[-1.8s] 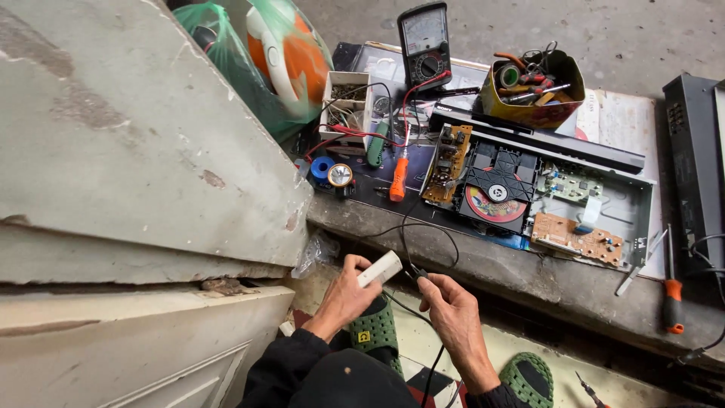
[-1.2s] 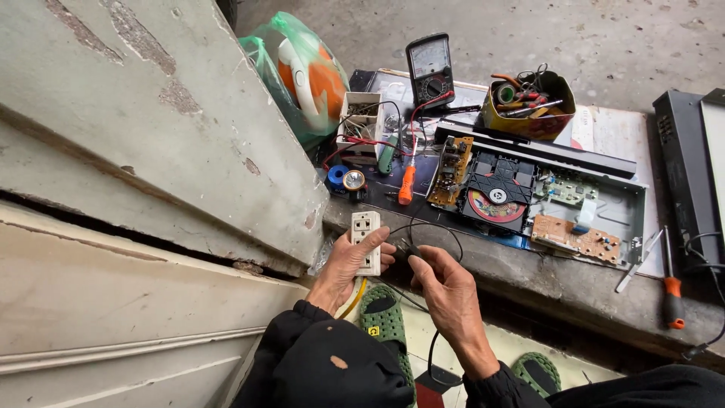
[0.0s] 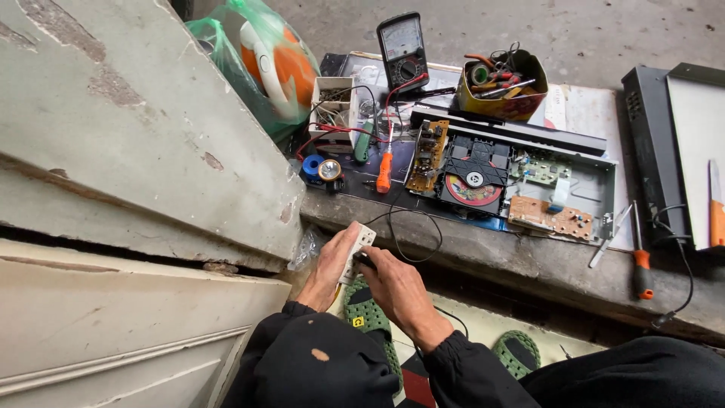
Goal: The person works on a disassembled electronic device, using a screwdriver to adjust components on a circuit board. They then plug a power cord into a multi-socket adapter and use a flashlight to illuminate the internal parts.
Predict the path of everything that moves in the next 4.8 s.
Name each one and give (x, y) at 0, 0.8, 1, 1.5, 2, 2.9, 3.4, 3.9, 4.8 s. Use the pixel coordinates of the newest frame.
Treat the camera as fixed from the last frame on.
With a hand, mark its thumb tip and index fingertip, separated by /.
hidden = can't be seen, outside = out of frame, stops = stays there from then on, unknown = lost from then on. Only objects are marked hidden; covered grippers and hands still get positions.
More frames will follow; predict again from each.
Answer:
white multi-socket power strip: (357, 250) (347, 205) (342, 219) stops
black power plug with cord: (366, 258) (349, 229) (345, 222) stops
left hand: (359, 225)/(362, 225) (342, 192)/(340, 182) (422, 211)/(410, 226) (428, 220)/(417, 211) (436, 218)/(417, 208) (422, 264)/(419, 233) stops
right hand: (361, 269)/(360, 253) (549, 272)/(548, 228) (515, 267)/(530, 274) (508, 256)/(497, 224) (515, 259)/(506, 224) (624, 247)/(609, 236) (635, 245)/(618, 233) (634, 243)/(613, 237) (634, 250)/(616, 240)

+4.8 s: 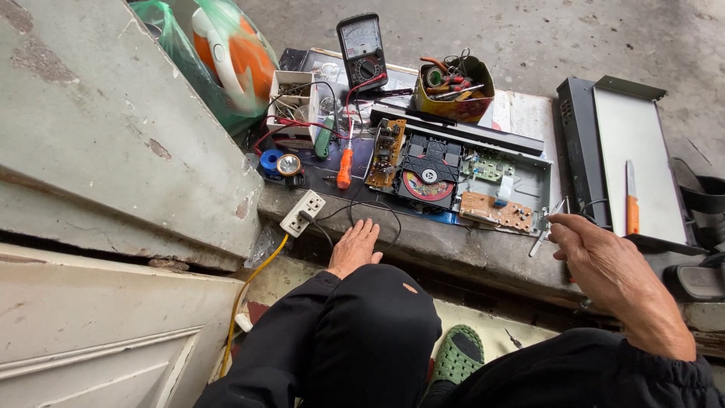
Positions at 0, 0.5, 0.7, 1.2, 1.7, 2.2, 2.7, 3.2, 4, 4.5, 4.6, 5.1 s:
white multi-socket power strip: (302, 213) (302, 213) (302, 213) (302, 213) (302, 213) (302, 213) (302, 213) (303, 208) (301, 223) (296, 223) (295, 221) (298, 231)
black power plug with cord: (306, 216) (306, 216) (306, 216) (306, 216) (306, 216) (306, 216) (306, 216) (312, 230) (303, 230) stops
left hand: (380, 254)/(377, 225) (380, 253)/(376, 223) (380, 254)/(376, 222) (377, 253)/(375, 223) (377, 252)/(375, 223) (375, 252)/(374, 222) (383, 242)/(380, 223) (337, 197)/(333, 198) (329, 223)/(291, 195) (310, 231)/(287, 210) (309, 228)/(294, 218) (313, 236)/(311, 233)
right hand: (560, 230)/(547, 224) (562, 226)/(553, 222) (562, 226)/(553, 222) (559, 226)/(546, 221) (655, 196)/(622, 197) (646, 197)/(612, 206) (607, 197)/(598, 215) (554, 197)/(544, 213) (518, 186)/(514, 190) (517, 181)/(511, 189) (520, 183)/(514, 192) (562, 204)/(552, 217)

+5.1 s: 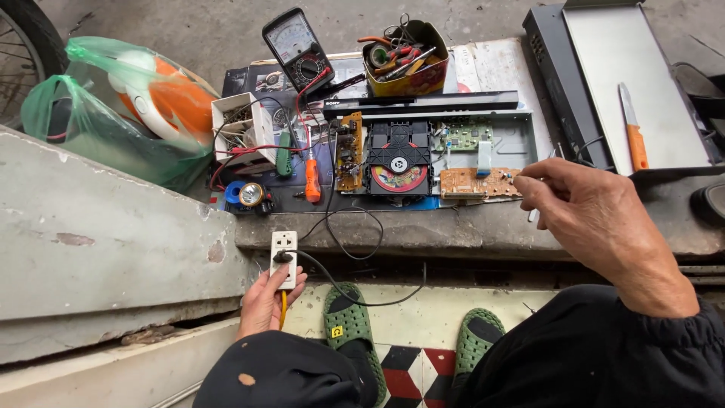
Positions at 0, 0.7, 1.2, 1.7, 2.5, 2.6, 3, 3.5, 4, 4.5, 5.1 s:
white multi-socket power strip: (283, 260) (299, 259) (312, 245) (318, 257) (365, 284) (370, 284) (372, 287) (372, 290) (375, 293) stops
black power plug with cord: (283, 257) (299, 256) (320, 248) (321, 265) (367, 289) (373, 289) (374, 293) (375, 296) (379, 298) stops
left hand: (286, 269)/(289, 263) (301, 274)/(307, 264) (308, 262)/(308, 245) (297, 261)/(306, 248) (341, 221)/(335, 201) (337, 216)/(334, 200) (344, 213)/(343, 208) (352, 216)/(339, 200) (362, 222)/(351, 207) (367, 225)/(353, 208) (368, 227)/(354, 207)
right hand: (522, 186)/(515, 202) (551, 206)/(540, 220) (370, 266)/(371, 261) (315, 272)/(316, 277) (367, 291)/(377, 318) (373, 292)/(384, 316) (376, 298)/(390, 317) (377, 299)/(382, 319) (381, 301)/(383, 318) (380, 304)/(387, 324) (384, 303)/(399, 325)

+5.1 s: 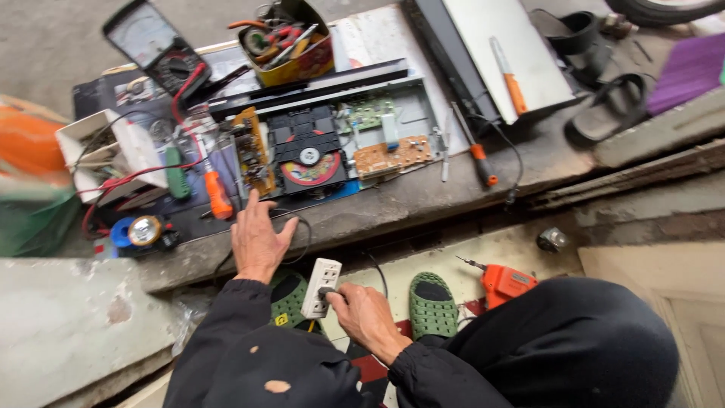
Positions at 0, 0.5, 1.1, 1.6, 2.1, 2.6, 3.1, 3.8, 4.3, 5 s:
white multi-socket power strip: (321, 288) (329, 286) stops
black power plug with cord: (325, 294) (333, 292) (336, 292) stops
right hand: (329, 294)/(349, 311) (339, 292)/(353, 309) (341, 292)/(355, 311) (342, 291)/(355, 310) (342, 292)/(354, 311) (345, 294)/(355, 306) (345, 293)/(364, 311) stops

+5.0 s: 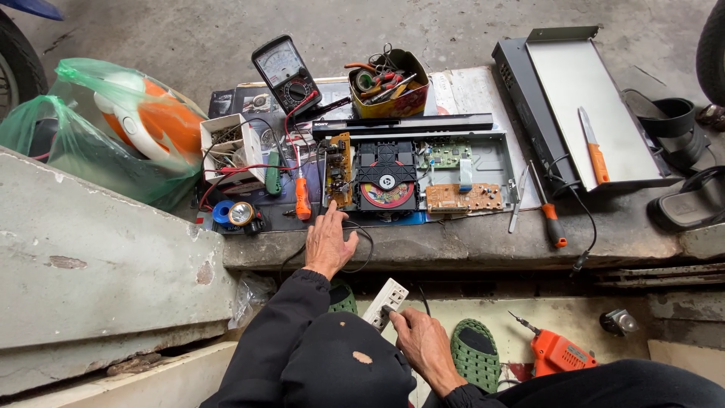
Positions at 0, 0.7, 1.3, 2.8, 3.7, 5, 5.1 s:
white multi-socket power strip: (384, 305) (383, 305) (384, 306) (380, 267) (314, 263) (322, 287) (321, 289)
black power plug with cord: (387, 311) (387, 311) (387, 311) (383, 277) (322, 274) (326, 298) (326, 299)
left hand: (354, 235)/(346, 221) (353, 235)/(346, 221) (353, 234)/(346, 221) (352, 229)/(346, 214) (309, 252)/(324, 271) (308, 268)/(317, 286) (308, 269)/(314, 285)
right hand: (394, 314)/(405, 337) (393, 314)/(402, 337) (392, 315)/(402, 337) (391, 281)/(388, 293) (325, 268)/(327, 283) (337, 297)/(357, 319) (336, 299)/(356, 319)

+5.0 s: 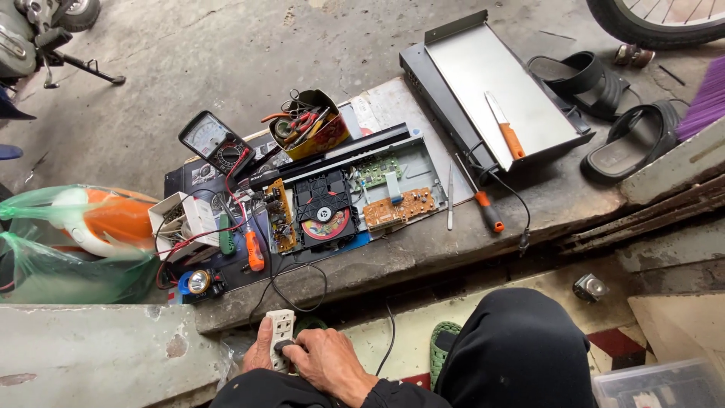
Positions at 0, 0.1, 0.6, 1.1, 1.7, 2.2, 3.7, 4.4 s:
white multi-socket power strip: (280, 338) (280, 339) (286, 340) (256, 368) outside (183, 396) (302, 292) hidden
black power plug with cord: (284, 347) (284, 348) (292, 348) (277, 371) (247, 388) (255, 374) (308, 293) hidden
left hand: (269, 321)/(288, 333) (269, 322)/(285, 333) (282, 321)/(296, 325) (266, 347)/(278, 344) (224, 371)/(239, 362) (192, 370)/(219, 361) (340, 192)/(341, 195) (372, 200)/(359, 205)
right hand: (288, 346)/(310, 362) (288, 347)/(309, 362) (292, 350)/(311, 364) (274, 376)/(289, 385) (246, 398)/(257, 406) (263, 380)/(281, 403) (421, 139)/(425, 127) (419, 143)/(425, 143)

